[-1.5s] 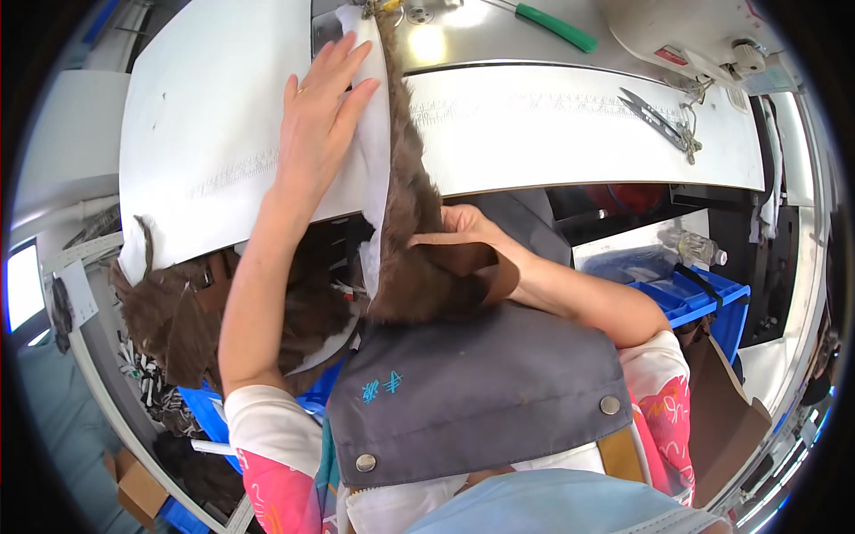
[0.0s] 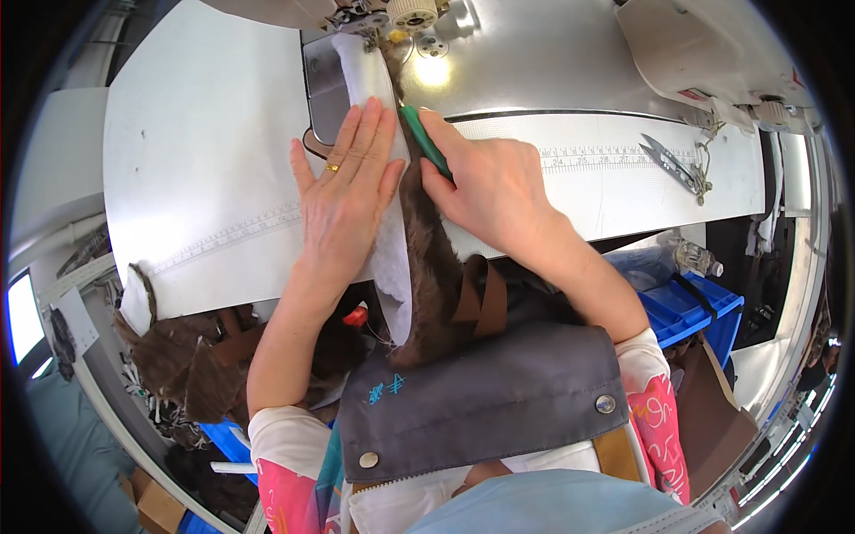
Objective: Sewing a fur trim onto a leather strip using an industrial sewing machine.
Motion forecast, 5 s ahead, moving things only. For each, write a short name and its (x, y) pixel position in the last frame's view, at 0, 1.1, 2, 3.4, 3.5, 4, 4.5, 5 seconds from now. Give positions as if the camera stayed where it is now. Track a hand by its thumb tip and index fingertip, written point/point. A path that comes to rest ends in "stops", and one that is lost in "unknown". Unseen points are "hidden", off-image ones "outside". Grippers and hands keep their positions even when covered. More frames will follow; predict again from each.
brown fur trim strip with white backing: (407, 207) (411, 202) (399, 181) (397, 183) (396, 180) (396, 178) (399, 210) (398, 236)
green-handled awl: (414, 123) (427, 151) (427, 129) (430, 191) (432, 179) (499, 148) (396, 333) (481, 252)
left hand: (394, 163)/(388, 113) (388, 160)/(387, 112) (384, 125)/(386, 94) (389, 163)/(391, 135) (391, 151)/(392, 123) (348, 127)/(340, 101) (414, 273)/(408, 288) (407, 292)/(419, 287)
right hand: (431, 161)/(436, 114) (462, 172)/(446, 137) (449, 179)/(438, 124) (475, 230)/(442, 178) (473, 215)/(440, 165) (512, 187)/(507, 156) (438, 323)/(431, 314) (509, 267)/(496, 237)

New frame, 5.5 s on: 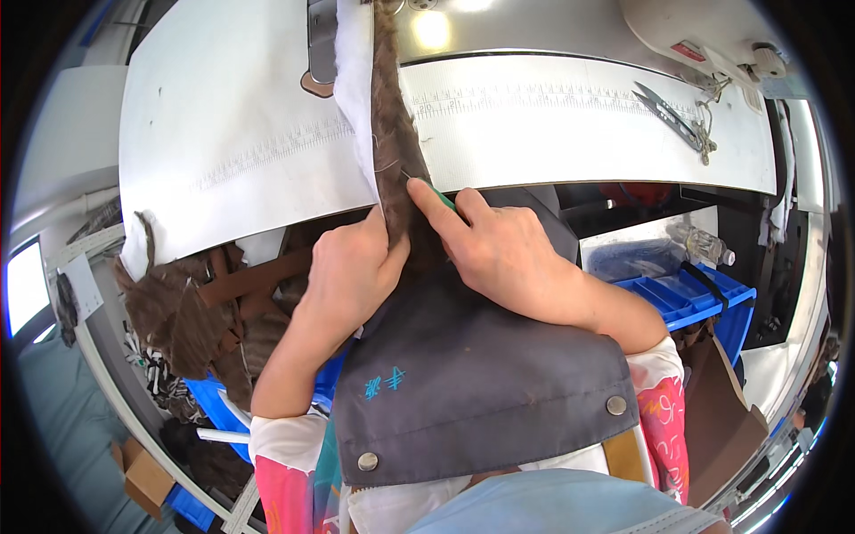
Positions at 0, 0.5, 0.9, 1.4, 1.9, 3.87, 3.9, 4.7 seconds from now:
brown fur trim strip with white backing: (382, 140) (404, 151) (407, 145) (405, 142) (406, 140) (413, 131) (411, 130) (405, 129)
green-handled awl: (441, 198) (446, 199) (444, 112) (426, 82) (410, 57) (419, 61) (420, 59) (465, 97)
left hand: (402, 233)/(390, 213) (399, 125)/(392, 77) (395, 130)/(391, 80) (388, 132)/(390, 82) (391, 135)/(391, 87) (397, 134)/(398, 86) (397, 135)/(399, 86) (402, 140)/(390, 95)
right hand: (460, 236)/(421, 181) (469, 243)/(429, 180) (463, 151)/(450, 83) (461, 157)/(426, 106) (417, 83)/(415, 38) (457, 101)/(424, 48) (446, 97)/(416, 43) (486, 131)/(458, 78)

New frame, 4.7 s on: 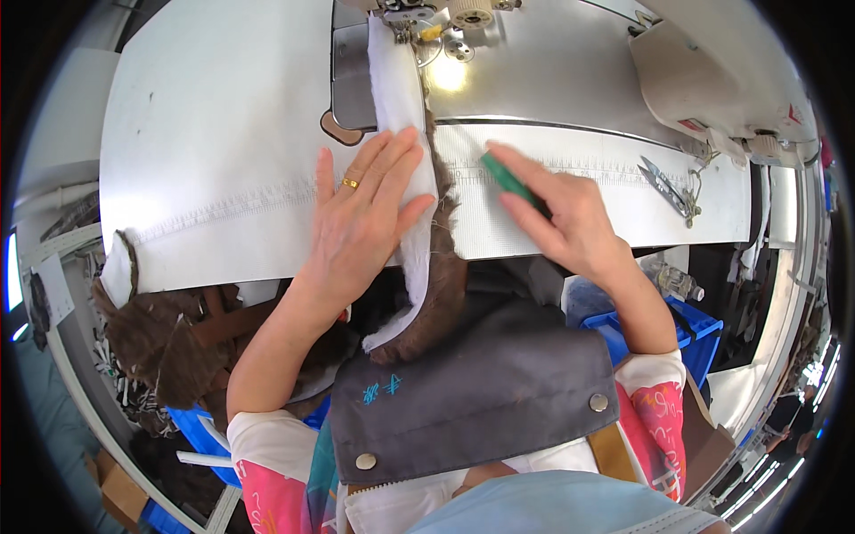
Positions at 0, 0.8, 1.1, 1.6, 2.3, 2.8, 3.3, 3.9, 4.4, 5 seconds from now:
brown fur trim strip with white backing: (425, 187) (428, 182) (427, 167) (407, 163) (410, 157) (407, 134) (421, 136) (401, 147) (403, 137) (416, 137)
green-handled awl: (492, 164) (464, 112) (458, 100) (470, 96) (451, 191) (456, 142) (500, 112) (438, 298) (444, 198) (470, 219)
left hand: (419, 197)/(414, 149) (420, 198)/(414, 154) (417, 181)/(411, 136) (408, 122)/(406, 80) (405, 151)/(410, 120) (413, 110)/(415, 81) (422, 167)/(391, 153) (396, 199)/(397, 195) (396, 231)/(401, 174) (416, 160)/(420, 119)
right hand: (506, 200)/(488, 146) (486, 143)/(465, 92) (492, 125)/(461, 85) (493, 124)/(471, 77) (474, 209)/(451, 159) (472, 160)/(450, 114) (496, 110)/(496, 94) (429, 297)/(427, 262) (476, 220)/(456, 175) (502, 242)/(481, 190)

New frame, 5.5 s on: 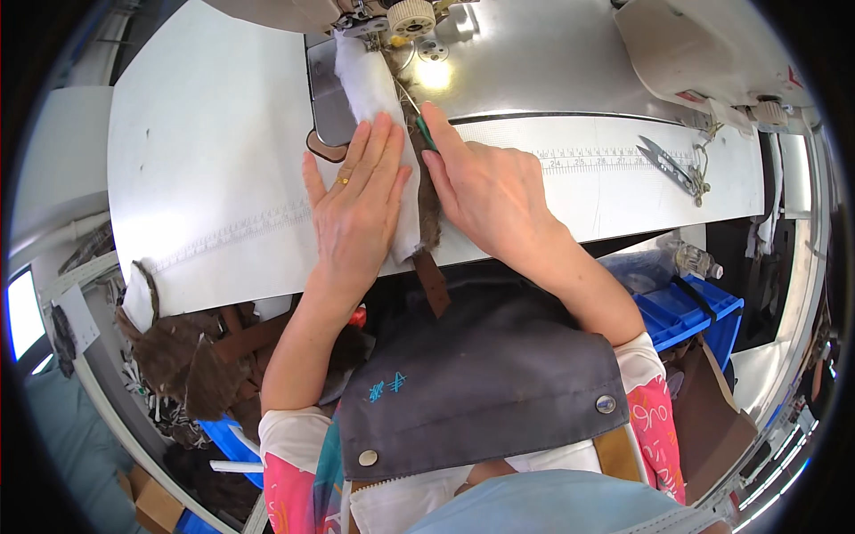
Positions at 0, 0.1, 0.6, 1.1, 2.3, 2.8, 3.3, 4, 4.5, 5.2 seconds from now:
brown fur trim strip with white backing: (406, 150) (407, 149) (405, 150) (406, 152) (399, 135) (396, 128) (386, 112) (385, 117) (385, 113) (378, 82)
green-handled awl: (422, 125) (417, 133) (490, 144) (416, 132) (421, 84) (439, 107) (438, 140) (475, 177) (434, 164) (435, 140)
left hand: (397, 169)/(399, 126) (402, 170)/(398, 129) (394, 172)/(400, 135) (397, 172)/(399, 133) (399, 174)/(400, 135) (404, 174)/(403, 137) (397, 150)/(395, 117) (390, 162)/(392, 135) (394, 164)/(395, 137) (383, 129)/(390, 107)
right hand: (439, 158)/(432, 109) (435, 156)/(427, 105) (509, 176)/(491, 126) (443, 146)/(415, 106) (437, 106)/(426, 72) (466, 125)/(440, 90) (457, 178)/(446, 114) (493, 209)/(477, 156) (452, 181)/(427, 133) (456, 162)/(430, 119)

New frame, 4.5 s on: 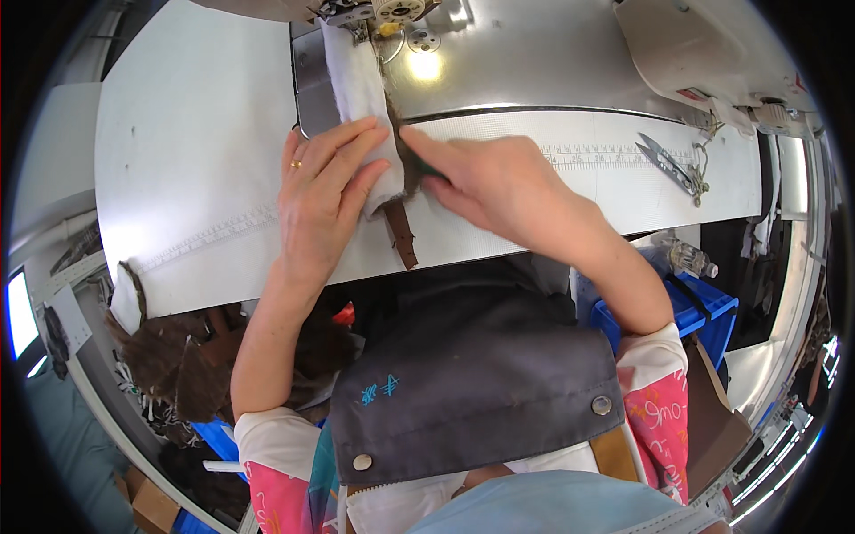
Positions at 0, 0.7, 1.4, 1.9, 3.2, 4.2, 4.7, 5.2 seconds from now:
brown fur trim strip with white backing: (370, 109) (364, 77) (365, 92) (369, 89) (360, 88) (358, 86) (356, 85) (365, 89)
green-handled awl: (422, 163) (428, 141) (457, 193) (355, 226) (417, 158) (419, 135) (385, 144) (400, 169)
left hand: (380, 164)/(381, 135) (369, 127)/(376, 103) (363, 137)/(366, 130) (375, 144)/(378, 133) (372, 146)/(367, 128) (361, 132)/(359, 112) (354, 147)/(361, 117) (355, 162)/(381, 133)
right hand: (441, 181)/(414, 131) (445, 161)/(417, 116) (446, 219)/(452, 185) (389, 230)/(378, 211) (435, 190)/(426, 141) (431, 166)/(436, 132) (418, 173)/(403, 127) (465, 212)/(423, 158)

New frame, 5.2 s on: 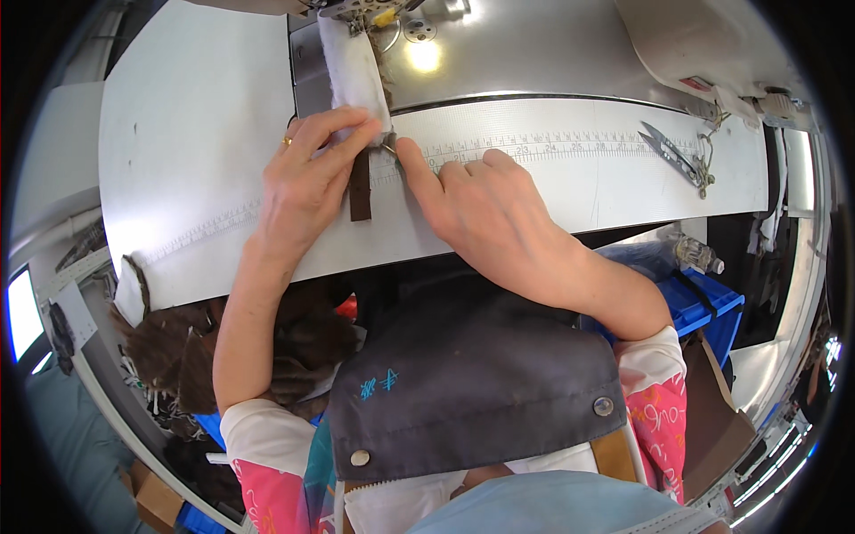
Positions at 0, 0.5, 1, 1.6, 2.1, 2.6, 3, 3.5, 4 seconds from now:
brown fur trim strip with white backing: (357, 77) (350, 78) (346, 54) (336, 50) hidden outside (120, 226) outside (223, 25)
green-handled awl: (397, 158) (429, 142) (410, 79) (452, 29) (562, 40) (548, 22) (528, 35) (541, 25) (541, 25)
metal thread snips: (672, 154) (672, 154) (672, 154) (672, 154) (672, 154) (672, 154) (672, 154) (678, 142) (644, 162)
left hand: (349, 150)/(373, 120) (343, 151)/(364, 131) (329, 109)/(357, 87) (320, 43)/(337, 31) (292, 40)/(317, 21) outside (156, 169)/(155, 136) outside (164, 26)/(160, 27)
right hand: (461, 199)/(417, 144) (479, 157)/(440, 121) (467, 94)/(427, 69) (496, 52)/(474, 26) (575, 63)/(566, 38) (574, 32)/(556, 6) (551, 34)/(541, 6) (680, 151)/(687, 123) (667, 164)/(662, 141)

